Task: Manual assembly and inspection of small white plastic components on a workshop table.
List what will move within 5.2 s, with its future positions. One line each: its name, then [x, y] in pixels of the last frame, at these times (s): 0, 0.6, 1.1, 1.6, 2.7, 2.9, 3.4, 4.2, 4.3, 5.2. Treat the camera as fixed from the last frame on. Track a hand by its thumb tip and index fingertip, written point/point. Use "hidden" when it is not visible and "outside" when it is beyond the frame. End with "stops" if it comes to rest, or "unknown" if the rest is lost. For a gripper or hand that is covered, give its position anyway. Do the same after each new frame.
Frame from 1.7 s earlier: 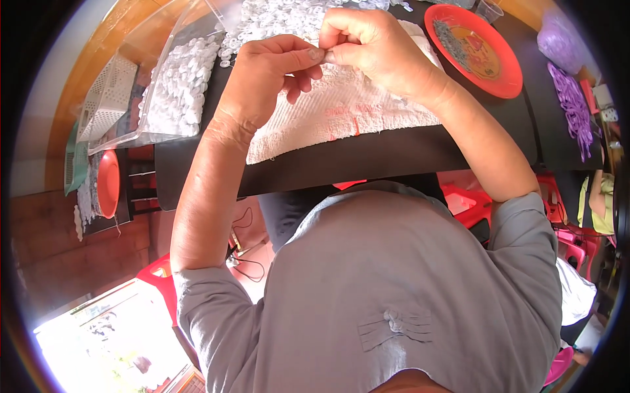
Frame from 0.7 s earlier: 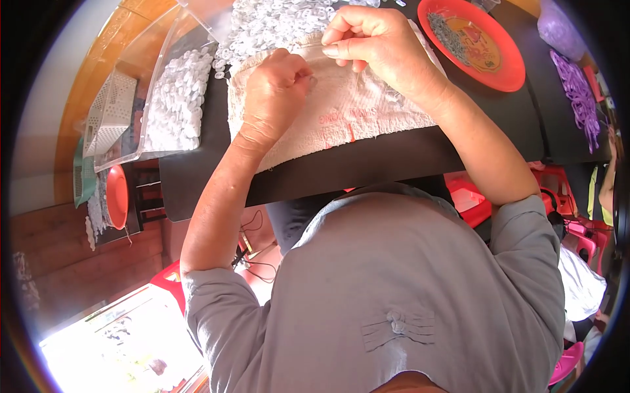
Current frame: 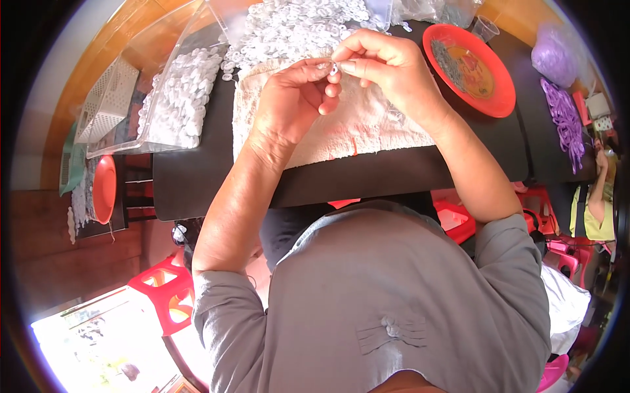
small white plastic disc: [334, 69] [334, 62] [332, 67] [334, 68] [331, 71] [335, 71] [332, 80] [313, 67] [311, 66] [307, 62]
white plastic ring cap: hidden hidden hidden hidden hidden hidden hidden [324, 31] [325, 32] [342, 85]
left hand: [323, 66]/[332, 63] [321, 63]/[330, 63] [320, 65]/[327, 64] [326, 70]/[329, 64] [325, 72]/[324, 70] [329, 74]/[330, 74] [330, 81]/[330, 84] [312, 71]/[312, 72] [308, 70]/[308, 71] [299, 65]/[306, 66]
right hand: [345, 65]/[340, 62] [344, 63]/[336, 59] [343, 64]/[334, 61] [343, 67]/[333, 61] [343, 64]/[341, 63] [345, 66]/[349, 69] [340, 77]/[340, 79] [330, 32]/[329, 28] [330, 36]/[332, 32] [354, 73]/[347, 71]

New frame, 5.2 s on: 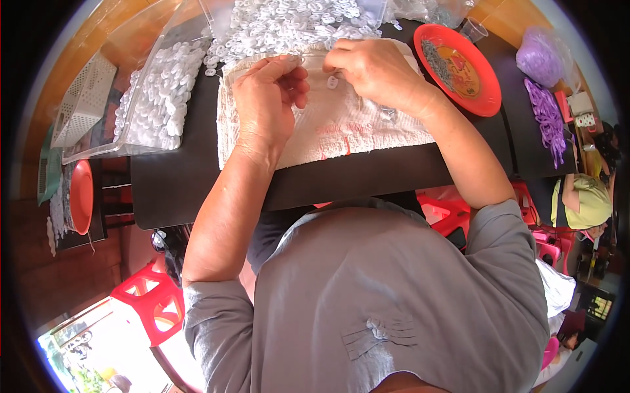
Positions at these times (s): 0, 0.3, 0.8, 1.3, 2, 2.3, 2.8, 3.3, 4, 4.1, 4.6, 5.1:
small white plastic disc: [297, 57] [301, 59] [309, 59] [317, 61] [316, 64] [320, 64] [322, 61] [318, 60] hidden hidden hidden [336, 67]
white plastic ring cap: [332, 83] [331, 82] [329, 58] [330, 52] [329, 55] [324, 60] [326, 56] [321, 56] [321, 92] [319, 91] [327, 80] [336, 66]
left hand: [289, 60]/[296, 62] [291, 61]/[296, 62] [298, 60]/[301, 63] [307, 62]/[309, 65] [309, 65]/[312, 67] [312, 66]/[315, 68] [319, 65]/[318, 67] [317, 64]/[316, 70] [278, 50]/[283, 55] [279, 51]/[286, 55] [278, 53]/[288, 54] [334, 81]/[333, 57]
right hand: [345, 70]/[338, 68] [344, 78]/[350, 75] [332, 60]/[334, 59] [337, 52]/[333, 62] [334, 55]/[334, 65] [331, 58]/[330, 67] [334, 56]/[334, 66] [327, 58]/[331, 68] [336, 94]/[333, 90] [336, 96]/[330, 90] [337, 105]/[331, 97] [344, 66]/[352, 73]

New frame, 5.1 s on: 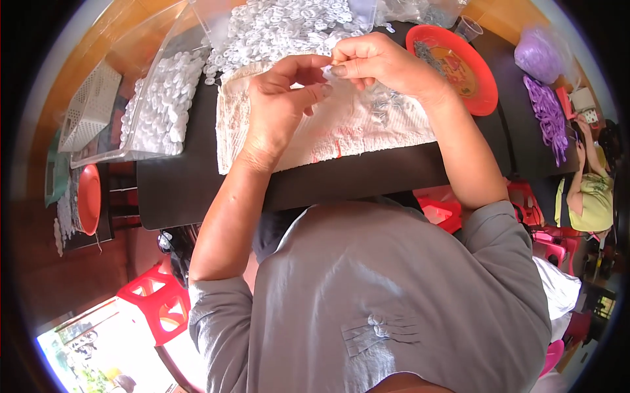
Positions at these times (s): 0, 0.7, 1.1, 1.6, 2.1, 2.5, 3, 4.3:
small white plastic disc: [327, 73] [326, 77] [317, 82] hidden hidden hidden hidden hidden
white plastic ring cap: [327, 72] [326, 76] [317, 82] hidden hidden hidden hidden hidden
small white plastic disc: hidden hidden hidden [282, 97] [286, 103] [285, 101] hidden [326, 68]
left hand: [325, 86]/[324, 63] [330, 87]/[320, 70] [331, 90]/[314, 80] [122, 82]/[113, 79] [285, 101]/[284, 94] [285, 102]/[281, 96] [288, 98]/[283, 96] [317, 67]/[320, 67]
right hand: [334, 71]/[342, 78] [331, 62]/[335, 78] [326, 73]/[327, 87] [375, 84]/[370, 82] [371, 80]/[366, 77] [370, 78]/[370, 81] [361, 73]/[357, 75] [341, 67]/[326, 60]

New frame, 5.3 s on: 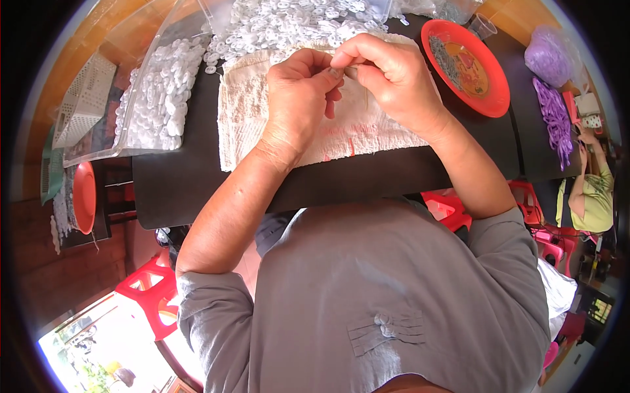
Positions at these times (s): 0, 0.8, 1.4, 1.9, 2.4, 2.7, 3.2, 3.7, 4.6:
small white plastic disc: hidden [333, 58] [339, 73] [295, 49] [297, 50] [297, 50] [315, 46] [334, 54] [325, 53]
white plastic ring cap: hidden hidden hidden hidden hidden [340, 30] [345, 34] [339, 39] [341, 46]
left hand: [340, 67]/[339, 70] [328, 62]/[332, 63] [338, 75]/[338, 76] [285, 50]/[287, 52] [290, 52]/[292, 54] [293, 54]/[295, 54] [314, 51]/[311, 51] [329, 58]/[328, 51] [311, 53]/[318, 53]
right hand: [360, 67]/[341, 59] [348, 58]/[349, 58] [353, 66]/[345, 66] [347, 16]/[335, 14] [352, 19]/[344, 18] [346, 32]/[344, 26] [349, 33]/[343, 35] [343, 44]/[337, 42] [349, 45]/[340, 47]

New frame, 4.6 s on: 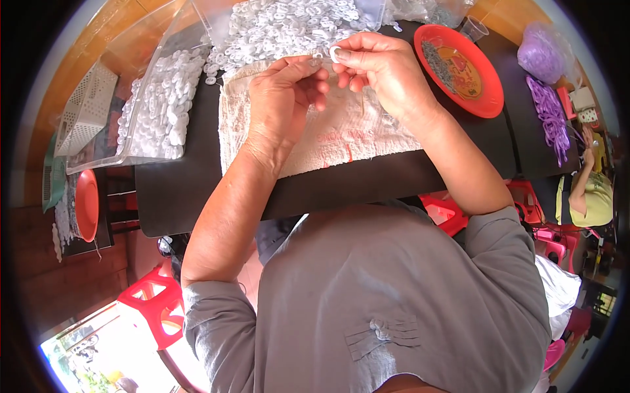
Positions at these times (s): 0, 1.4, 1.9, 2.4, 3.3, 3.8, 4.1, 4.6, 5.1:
small white plastic disc: [321, 61] [321, 67] [323, 68] [327, 60] [293, 57] [297, 57] hidden hidden hidden
white plastic ring cap: [336, 54] [336, 53] [330, 51] [337, 54] [324, 60] hidden hidden hidden [317, 98]
left hand: [307, 62]/[314, 61] [314, 68]/[320, 71] [309, 70]/[319, 76] [321, 66]/[323, 68] [289, 58]/[292, 61] [292, 62]/[294, 62] [293, 62]/[296, 63] [288, 59]/[293, 61] [284, 56]/[291, 60]
right hand: [343, 52]/[334, 55] [342, 53]/[336, 50] [344, 56]/[333, 47] [344, 57]/[343, 57] [344, 42]/[340, 39] [335, 51]/[328, 51] [328, 62]/[326, 57] [330, 90]/[326, 88] [325, 98]/[325, 93]

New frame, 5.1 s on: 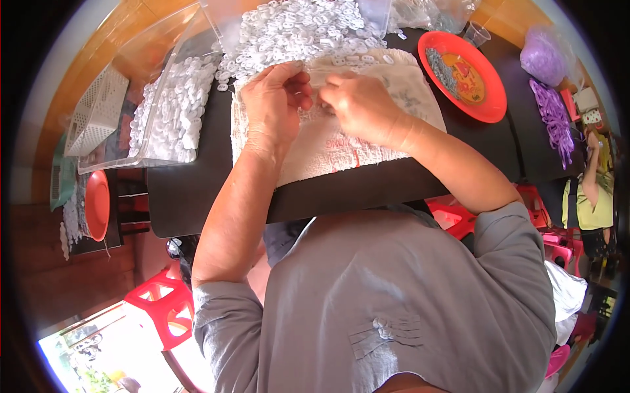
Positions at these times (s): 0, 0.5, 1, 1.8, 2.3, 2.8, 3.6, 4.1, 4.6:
small white plastic disc: hidden [325, 69] [328, 71] [323, 71] hidden hidden [340, 73] [343, 73] [324, 71]
white plastic ring cap: [326, 105] [338, 62] [332, 68] [326, 69] [327, 105] [332, 94] [341, 73] [343, 73] [327, 70]
left hand: [294, 65]/[300, 68] [320, 71]/[321, 72] [323, 72]/[325, 74] [323, 75]/[324, 79] [290, 61]/[298, 67] [283, 61]/[294, 65] [346, 86]/[337, 68] [349, 85]/[337, 69] [322, 77]/[319, 64]
right hand: [334, 106]/[333, 101] [342, 59]/[334, 58] [338, 68]/[330, 67] [330, 69]/[330, 75] [331, 100]/[336, 97] [338, 102]/[334, 102] [344, 69]/[355, 81] [346, 66]/[356, 81] [329, 70]/[331, 83]

